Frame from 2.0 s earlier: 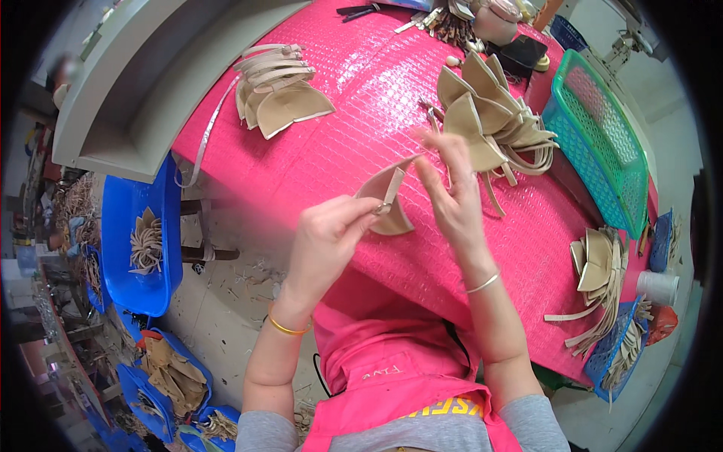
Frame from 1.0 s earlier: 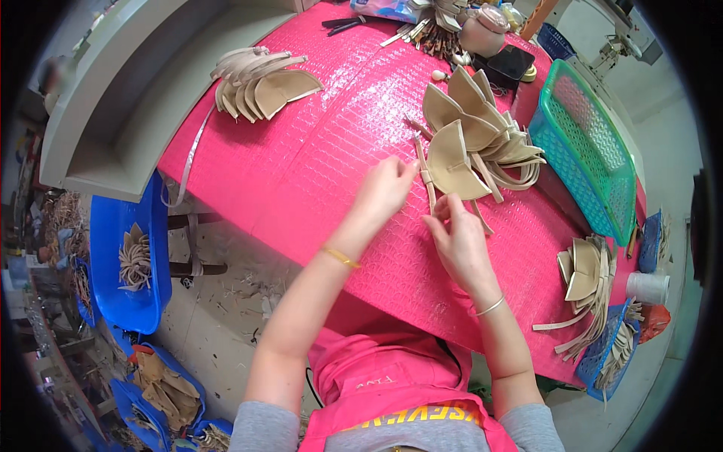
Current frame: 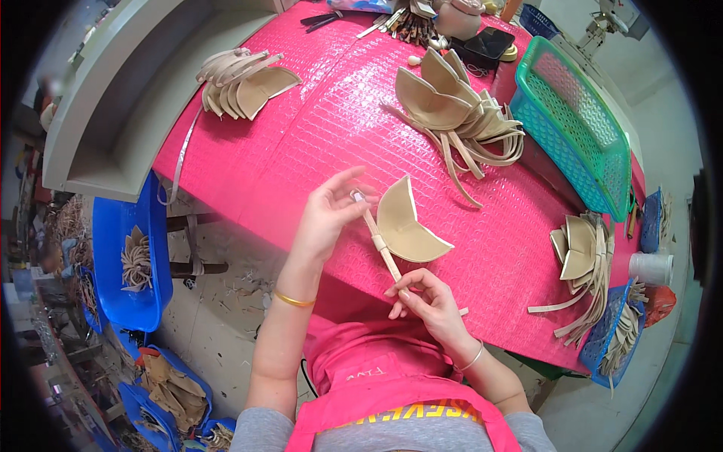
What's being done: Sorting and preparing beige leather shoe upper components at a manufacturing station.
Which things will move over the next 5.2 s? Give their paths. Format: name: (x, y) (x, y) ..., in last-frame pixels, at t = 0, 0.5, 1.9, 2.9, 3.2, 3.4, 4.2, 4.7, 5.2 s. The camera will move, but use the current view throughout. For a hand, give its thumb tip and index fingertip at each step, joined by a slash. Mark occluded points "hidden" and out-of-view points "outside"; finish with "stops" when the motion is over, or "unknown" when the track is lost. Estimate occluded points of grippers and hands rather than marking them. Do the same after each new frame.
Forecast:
beige leather heel piece with strap: (404, 227) (375, 210) (367, 203) (356, 210) (351, 207) (350, 210) (356, 214) (353, 223) (347, 217)
left hand: (368, 204)/(363, 173) (338, 179)/(334, 157) (338, 225)/(346, 218) (342, 229)/(365, 231) (346, 232)/(366, 231) (337, 222)/(358, 228) (340, 232)/(362, 248) (339, 244)/(348, 231) (334, 243)/(331, 211)
right hand: (404, 292)/(398, 287) (407, 321)/(396, 309) (360, 255)/(344, 228) (375, 265)/(364, 257) (369, 245)/(357, 236) (357, 260)/(349, 251) (355, 231)/(352, 220) (366, 234)/(355, 216) (358, 237)/(355, 246)

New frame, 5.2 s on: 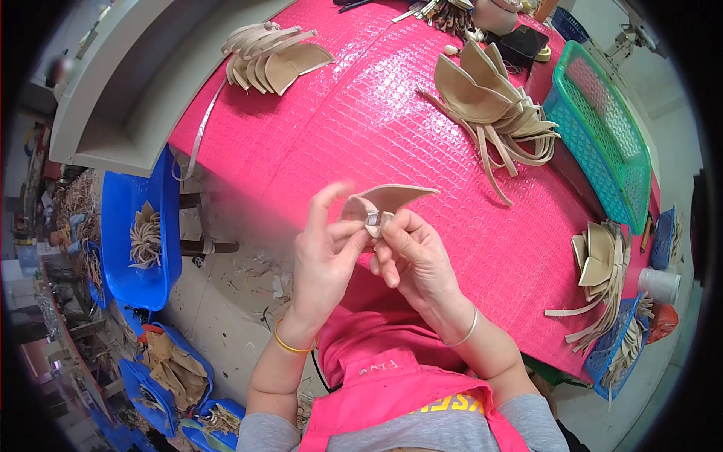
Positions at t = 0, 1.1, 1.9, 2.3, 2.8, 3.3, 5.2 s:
beige leather heel piece with strap: (384, 203) (307, 75) (313, 69) stops
beige leather heel piece with strap: (469, 95) (469, 95) (409, 125) (406, 171) (400, 170) (399, 168) (394, 179)
left hand: (366, 230)/(364, 196) (283, 88)/(275, 61) (371, 131)/(354, 112) (351, 149)/(355, 133) (347, 174)/(354, 156) (338, 178)/(346, 156) (371, 195)/(388, 195)
right hand: (394, 226)/(389, 234) (329, 79)/(336, 81) (438, 231)/(434, 213) (409, 264)/(404, 258) (359, 184)/(353, 193) (365, 194)/(354, 202) (400, 259)/(394, 250)

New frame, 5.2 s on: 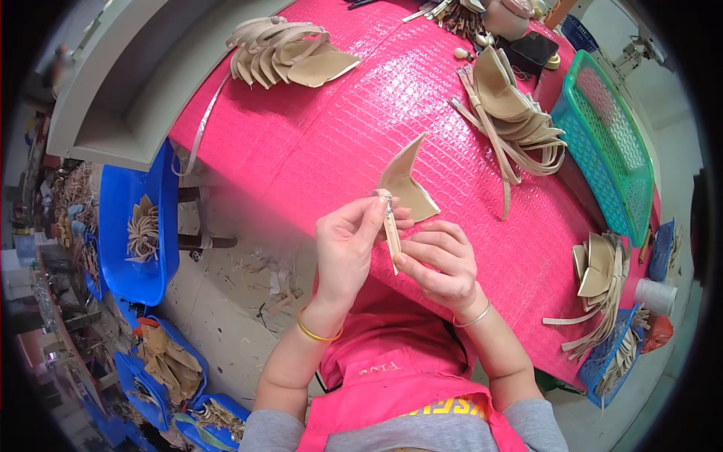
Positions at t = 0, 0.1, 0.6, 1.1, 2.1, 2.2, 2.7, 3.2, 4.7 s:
beige leather heel piece with strap: (403, 186) (402, 187) (406, 203) (409, 190) (346, 66) (329, 66) (304, 65) stops
beige leather heel piece with strap: (499, 89) (499, 89) (499, 89) (499, 89) (499, 89) (499, 89) (479, 137) (437, 164) (409, 167)
left hand: (378, 200)/(395, 200) (378, 200)/(394, 200) (391, 224)/(402, 218) (383, 222)/(390, 202) (338, 67)/(342, 41) (356, 93)/(362, 75) (453, 131)/(459, 158) (387, 135)/(388, 125) (362, 169)/(363, 147)
right hand: (404, 266)/(399, 257) (403, 268)/(397, 260) (417, 187)/(410, 190) (409, 219)/(408, 231) (362, 75)/(366, 74) (368, 63)/(374, 56) (485, 200)/(478, 176) (487, 304)/(489, 285) (374, 173)/(363, 180)

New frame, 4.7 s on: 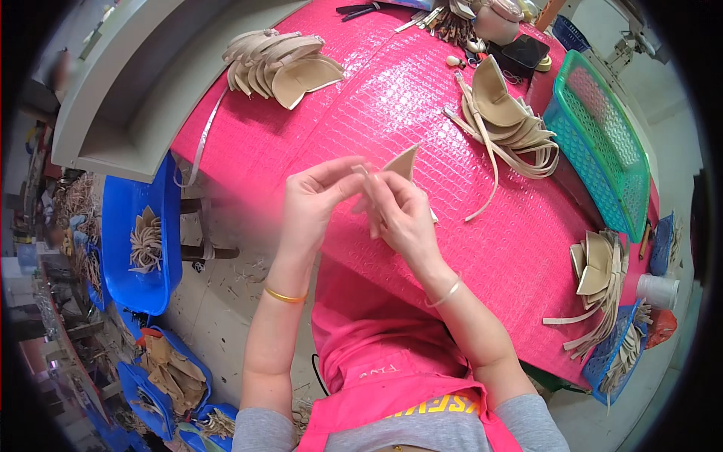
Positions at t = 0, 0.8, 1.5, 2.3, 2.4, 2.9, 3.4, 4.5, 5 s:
beige leather heel piece with strap: (402, 175) (383, 217) (384, 189) (372, 188) (371, 189) (373, 191) (379, 215) (395, 211) (378, 203)
left hand: (358, 179)/(359, 158) (364, 202)/(374, 195) (378, 199)/(392, 200) (368, 199)/(382, 197) (365, 198)/(380, 199) (370, 205)/(386, 204) (381, 237)/(398, 226) (378, 204)/(396, 213) (348, 216)/(373, 200)
right hand: (370, 183)/(360, 189) (371, 193)/(368, 181) (398, 251)/(404, 254) (397, 279)/(393, 269) (395, 278)/(391, 268) (390, 263)/(386, 252) (401, 194)/(395, 195) (390, 272)/(387, 258) (392, 277)/(374, 263)

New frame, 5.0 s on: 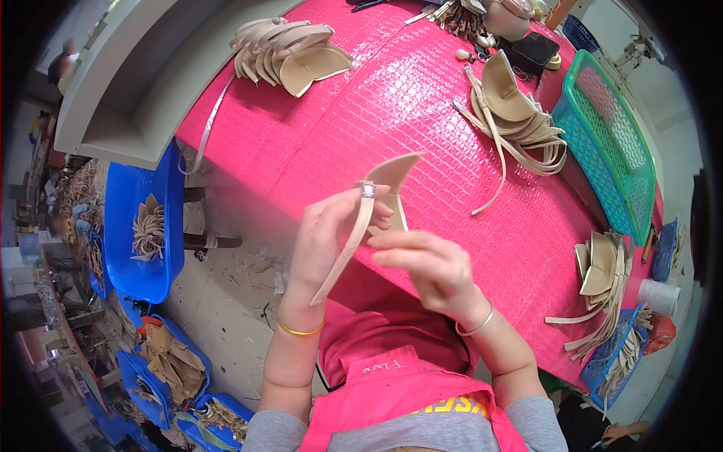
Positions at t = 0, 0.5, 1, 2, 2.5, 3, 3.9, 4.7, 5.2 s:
beige leather heel piece with strap: (389, 190) (382, 251) (391, 269) (425, 245) (433, 203) (404, 185) (400, 190) (392, 209) (386, 204)
left hand: (355, 204)/(382, 189) (378, 213)/(389, 211) (365, 222)/(378, 231) (396, 243)/(414, 238) (426, 191)/(463, 209) (409, 194)/(427, 199) (398, 212)/(416, 236) (394, 223)/(406, 207) (395, 223)/(396, 199)
right hand: (398, 268)/(380, 252) (396, 217)/(389, 203) (424, 233)/(419, 218) (458, 220)/(454, 202) (456, 224)/(446, 195) (436, 266)/(427, 253) (424, 202)/(421, 202) (438, 194)/(421, 200) (436, 199)/(421, 208)

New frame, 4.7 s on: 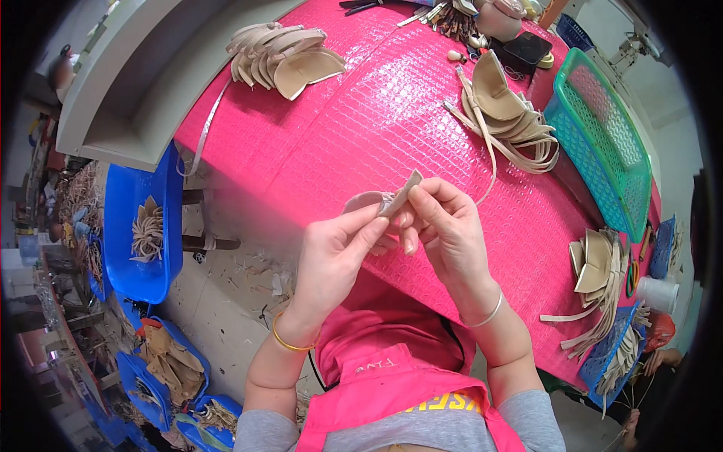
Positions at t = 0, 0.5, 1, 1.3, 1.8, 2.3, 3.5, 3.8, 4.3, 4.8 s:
beige leather heel piece with strap: (378, 207) (373, 202) (389, 206) (386, 208) (392, 242) (383, 209) (399, 223) (403, 211) (395, 221) (388, 226)
left hand: (381, 220)/(393, 205) (382, 221)/(384, 198) (389, 219)/(395, 203) (393, 220)/(392, 208) (396, 206)/(403, 197) (377, 248)/(381, 267) (373, 240)/(371, 254) (393, 214)/(391, 196) (390, 226)/(394, 208) (382, 212)/(377, 201)
right hand: (422, 191)/(406, 197) (420, 195)/(406, 205) (416, 219)/(422, 228) (418, 213)/(421, 226) (419, 169)/(417, 164) (420, 220)/(412, 217) (407, 223)/(413, 210) (385, 235)/(402, 213) (398, 234)/(406, 230) (409, 236)/(417, 231)

